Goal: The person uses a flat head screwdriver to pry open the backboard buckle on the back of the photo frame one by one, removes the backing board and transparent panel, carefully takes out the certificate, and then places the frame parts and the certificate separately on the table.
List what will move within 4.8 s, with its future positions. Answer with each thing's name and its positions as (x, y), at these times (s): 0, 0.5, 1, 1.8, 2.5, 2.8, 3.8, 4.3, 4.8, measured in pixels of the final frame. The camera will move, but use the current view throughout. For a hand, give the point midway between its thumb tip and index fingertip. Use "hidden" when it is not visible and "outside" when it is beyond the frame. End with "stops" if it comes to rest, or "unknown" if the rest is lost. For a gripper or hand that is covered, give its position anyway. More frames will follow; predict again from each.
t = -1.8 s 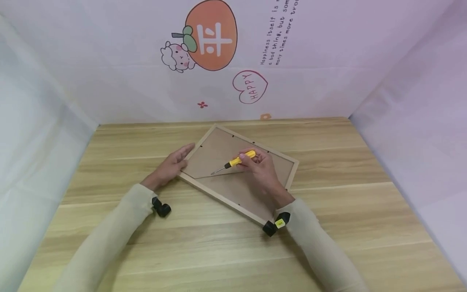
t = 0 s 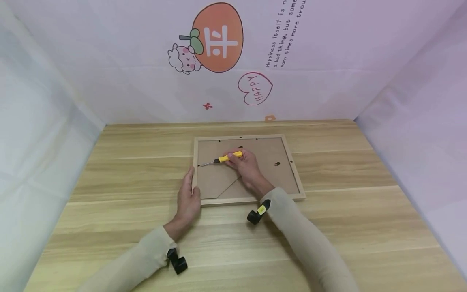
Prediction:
yellow-handled screwdriver: (222, 160) (222, 159) (220, 159) (209, 154) (218, 155) (213, 153) (209, 154) (221, 157) (230, 157)
left hand: (199, 177) (200, 177) (200, 178) (200, 177) (200, 177) (200, 177) (200, 177) (200, 177) (198, 164)
right hand: (233, 155) (233, 155) (231, 154) (210, 150) (226, 149) (218, 148) (211, 148) (230, 153) (242, 152)

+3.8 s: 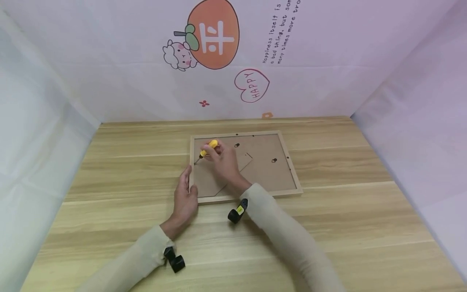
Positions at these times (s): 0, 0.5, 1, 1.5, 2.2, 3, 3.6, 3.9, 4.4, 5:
yellow-handled screwdriver: (206, 152) (217, 155) (227, 155) (233, 158) stops
left hand: (197, 175) (197, 175) (195, 163) (193, 143) (203, 134) (205, 134) (201, 143) (196, 152) (192, 162) (200, 157)
right hand: (208, 146) (227, 150) (239, 150) (245, 154) stops

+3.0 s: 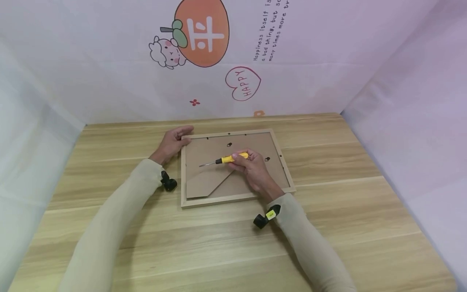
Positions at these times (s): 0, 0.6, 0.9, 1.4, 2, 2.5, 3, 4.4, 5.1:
left hand: (196, 134) (192, 144) (187, 153) (183, 163) (192, 157) (195, 156) (192, 165) (195, 190) unknown

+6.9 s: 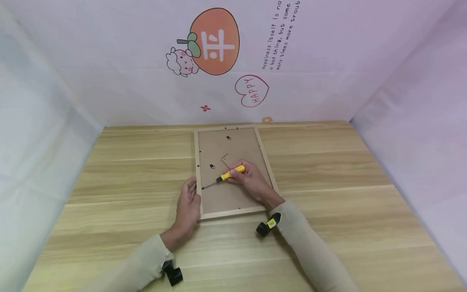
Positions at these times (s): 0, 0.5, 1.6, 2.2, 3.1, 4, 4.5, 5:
yellow-handled screwdriver: (225, 176) (225, 177) (214, 176) (204, 178) (218, 173) (229, 152) (224, 147) (221, 147)
left hand: (201, 184) (201, 160) (199, 159) (200, 161) (198, 159) (198, 160) (198, 159) (202, 159)
right hand: (235, 172) (236, 172) (219, 172) (201, 180) (224, 168) (237, 150) (233, 145) (230, 145)

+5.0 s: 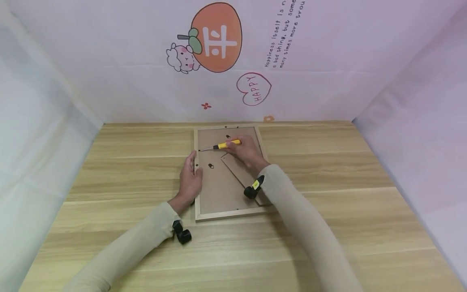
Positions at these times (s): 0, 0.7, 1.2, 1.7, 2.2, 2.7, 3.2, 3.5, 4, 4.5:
yellow-handled screwdriver: (222, 146) (220, 146) (219, 143) (210, 138) (204, 138) (205, 138) (207, 138) (217, 140) (214, 138) (200, 136)
right hand: (231, 144) (230, 143) (229, 140) (214, 135) (204, 134) (207, 132) (212, 132) (226, 135) (221, 131) (200, 133)

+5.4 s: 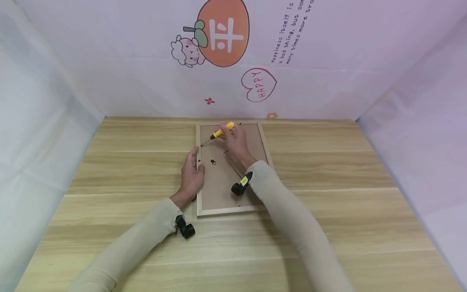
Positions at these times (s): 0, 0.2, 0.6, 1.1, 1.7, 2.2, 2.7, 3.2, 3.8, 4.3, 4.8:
yellow-handled screwdriver: (217, 133) (216, 133) (203, 131) (212, 132) (224, 143) (231, 142) (274, 142) (309, 151) (333, 153) (340, 151) (344, 151)
right hand: (224, 126) (222, 126) (203, 127) (217, 126) (232, 142) (241, 144) (284, 143) (318, 154) (340, 155) (348, 155) (352, 155)

